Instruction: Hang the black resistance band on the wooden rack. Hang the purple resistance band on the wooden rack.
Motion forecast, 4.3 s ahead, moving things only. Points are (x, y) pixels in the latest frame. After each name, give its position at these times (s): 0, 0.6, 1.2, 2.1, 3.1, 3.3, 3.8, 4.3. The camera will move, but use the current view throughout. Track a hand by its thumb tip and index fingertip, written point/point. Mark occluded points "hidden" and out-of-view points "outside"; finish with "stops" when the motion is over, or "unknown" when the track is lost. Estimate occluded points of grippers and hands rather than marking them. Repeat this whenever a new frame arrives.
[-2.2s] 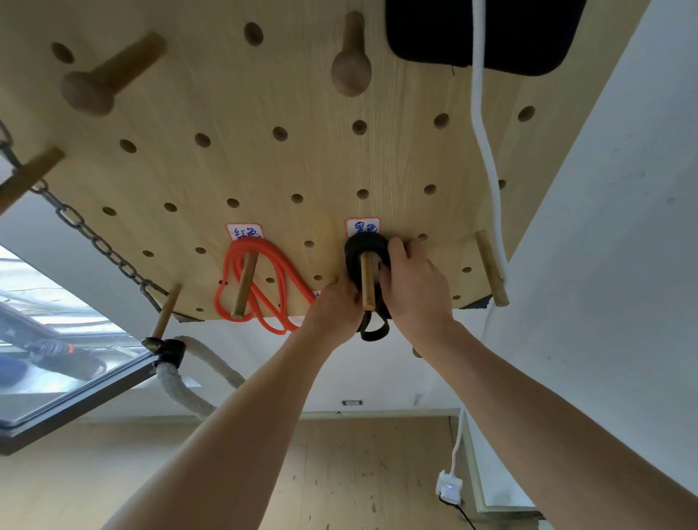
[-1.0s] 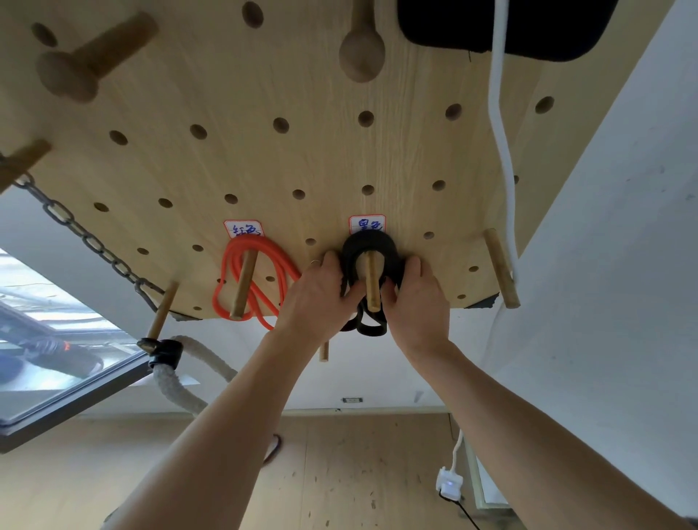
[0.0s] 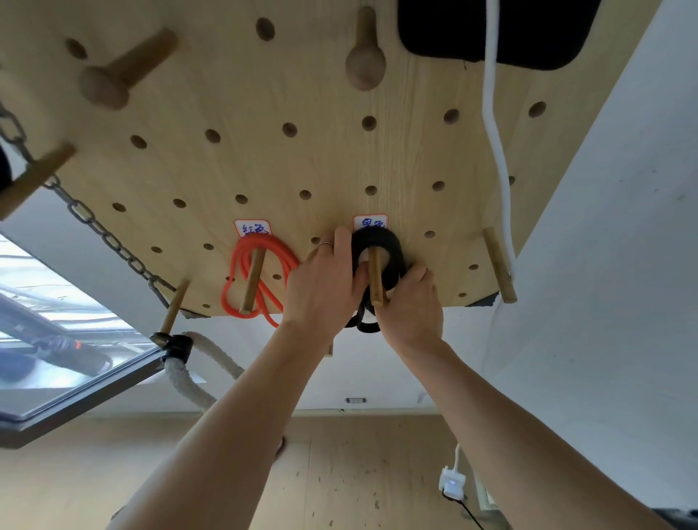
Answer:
black resistance band: (376, 239) (390, 271) stops
purple resistance band: hidden hidden (186, 500) (224, 489) (231, 488) (240, 480) (330, 434) (424, 351)
left hand: (367, 255)/(343, 244) (299, 375)/(291, 365) outside/(200, 508) (234, 501)/(215, 485) (230, 499)/(222, 487) (243, 486)/(241, 461) (324, 437)/(326, 416) (404, 359)/(407, 339)
right hand: (376, 285)/(406, 273) (355, 374)/(372, 361) (244, 502)/(246, 492) (242, 484)/(223, 474) (248, 483)/(246, 478) (262, 483)/(258, 473) (346, 444)/(345, 430) (432, 356)/(435, 342)

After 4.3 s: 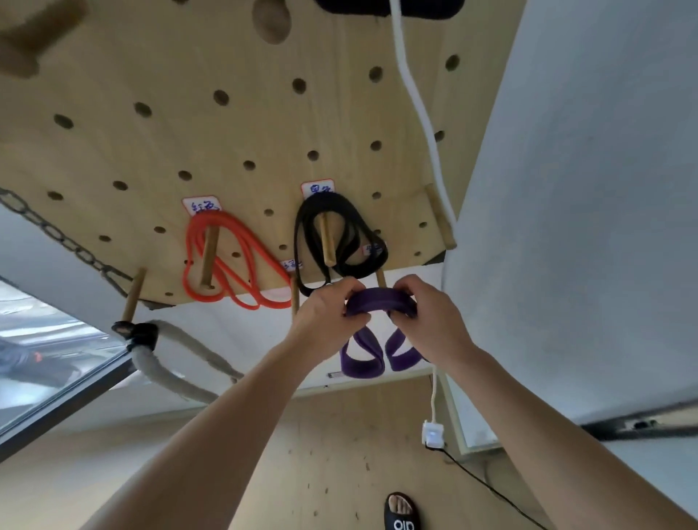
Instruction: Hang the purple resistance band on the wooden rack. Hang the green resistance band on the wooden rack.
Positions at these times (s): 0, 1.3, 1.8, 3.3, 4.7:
purple resistance band: (381, 304) (378, 285) (382, 284) (392, 291) (392, 291)
green resistance band: (188, 485) (188, 485) (188, 485) (188, 485) (195, 471)
left hand: (365, 315)/(366, 297) (364, 290)/(360, 272) (365, 291)/(363, 272) (206, 396)/(199, 389) (196, 483)/(181, 475)
right hand: (391, 310)/(392, 297) (388, 282)/(387, 281) (395, 282)/(393, 282) (248, 403)/(242, 395) (207, 467)/(194, 455)

